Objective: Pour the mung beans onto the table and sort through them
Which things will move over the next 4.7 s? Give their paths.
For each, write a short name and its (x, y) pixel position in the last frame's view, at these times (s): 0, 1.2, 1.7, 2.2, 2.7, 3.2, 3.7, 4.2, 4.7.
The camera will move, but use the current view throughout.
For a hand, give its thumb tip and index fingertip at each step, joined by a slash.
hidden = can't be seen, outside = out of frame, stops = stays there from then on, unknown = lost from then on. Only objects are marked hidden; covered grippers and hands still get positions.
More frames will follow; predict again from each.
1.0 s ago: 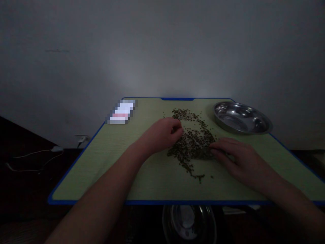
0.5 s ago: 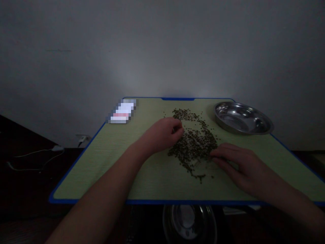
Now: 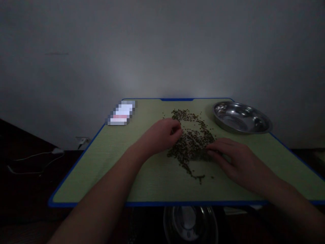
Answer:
clear plastic protractor: (202, 154) (199, 148) (203, 153) (195, 156) (197, 156) (192, 154) (198, 152) (205, 166) (202, 162)
right hand: (211, 153)/(203, 154) (206, 146)/(200, 146) (212, 152)/(205, 152) (203, 153)/(197, 154) (207, 153)/(200, 155) (200, 153)/(194, 155) (207, 152)/(201, 153) (214, 161)/(207, 162) (211, 158)/(205, 159)

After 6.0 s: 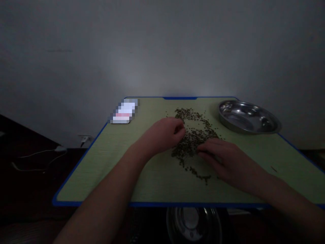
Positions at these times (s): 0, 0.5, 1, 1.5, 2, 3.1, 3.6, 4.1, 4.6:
clear plastic protractor: (194, 155) (191, 147) (197, 144) (204, 144) (207, 146) (206, 146) (202, 146) stops
left hand: (183, 131)/(182, 135) (180, 127)/(178, 132) (177, 123)/(177, 127) (176, 123)/(176, 128) (178, 124)/(176, 129) stops
right hand: (202, 155)/(196, 157) (194, 145)/(190, 146) (203, 143)/(199, 145) (209, 144)/(207, 149) (211, 144)/(208, 148) (212, 146)/(208, 149) (206, 145)/(203, 149) (206, 149)/(203, 152) (205, 148)/(203, 152)

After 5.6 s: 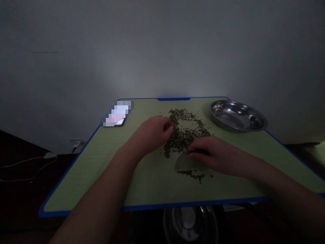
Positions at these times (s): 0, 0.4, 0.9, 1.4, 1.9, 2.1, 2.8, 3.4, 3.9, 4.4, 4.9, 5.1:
clear plastic protractor: (189, 163) (193, 174) (195, 171) (199, 175) (197, 185) (197, 188) (199, 190) (198, 183) (187, 178) (189, 189) (191, 190) (191, 190)
right hand: (191, 155)/(193, 162) (194, 165)/(195, 172) (197, 163)/(200, 172) (199, 167)/(201, 174) (196, 176)/(201, 183) (197, 178)/(204, 187) (198, 181)/(206, 189) (200, 176)/(201, 182) (189, 169)/(191, 177) (187, 177)/(189, 184) (189, 179)/(191, 185) (191, 180)/(192, 186)

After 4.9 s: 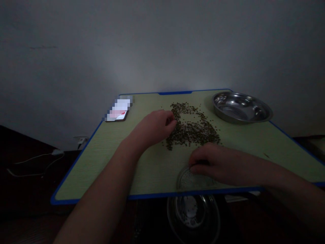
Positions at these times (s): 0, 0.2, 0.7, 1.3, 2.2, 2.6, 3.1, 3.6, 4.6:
clear plastic protractor: (193, 180) (193, 180) (200, 172) (219, 128) (212, 139) (222, 142) (229, 146) (221, 144) (218, 143)
right hand: (191, 169)/(193, 175) (193, 170)/(194, 176) (202, 164)/(205, 170) (225, 124)/(220, 125) (219, 137)/(213, 139) (226, 138)/(224, 143) (231, 141)/(231, 149) (225, 139)/(222, 144) (224, 139)/(220, 143)

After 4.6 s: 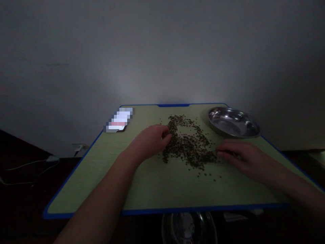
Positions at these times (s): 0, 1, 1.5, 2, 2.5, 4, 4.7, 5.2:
clear plastic protractor: (213, 157) (208, 159) (212, 162) (207, 159) (202, 154) (196, 152) (198, 151) (188, 150)
pile of mung beans: (188, 145) (188, 144) (188, 145) (187, 144) (187, 143) (183, 142) (182, 142) (180, 141)
right hand: (219, 154)/(216, 157) (215, 156)/(210, 159) (221, 160)/(217, 165) (214, 158)/(210, 161) (205, 152)/(202, 154) (201, 152)/(197, 153) (201, 149)/(198, 151) (192, 149)/(189, 151)

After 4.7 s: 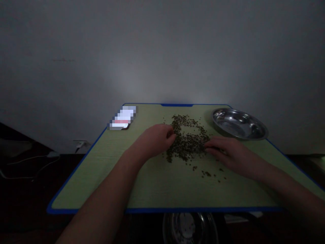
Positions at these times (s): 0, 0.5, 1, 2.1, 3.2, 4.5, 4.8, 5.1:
clear plastic protractor: (202, 151) (193, 150) (190, 144) (175, 147) (177, 142) (234, 156) stops
pile of mung beans: (186, 142) (184, 141) (182, 138) (176, 133) (177, 131) (188, 138) stops
left hand: (174, 136)/(171, 141) (175, 136)/(172, 140) (174, 136)/(171, 140) (165, 129)/(163, 132) (161, 128)/(159, 131) (165, 130)/(160, 133) stops
right hand: (206, 149)/(202, 152) (196, 149)/(193, 151) (192, 143)/(190, 145) (180, 143)/(179, 146) (181, 137)/(181, 141) (235, 151)/(237, 156) (239, 151)/(241, 156) (237, 152)/(238, 157)

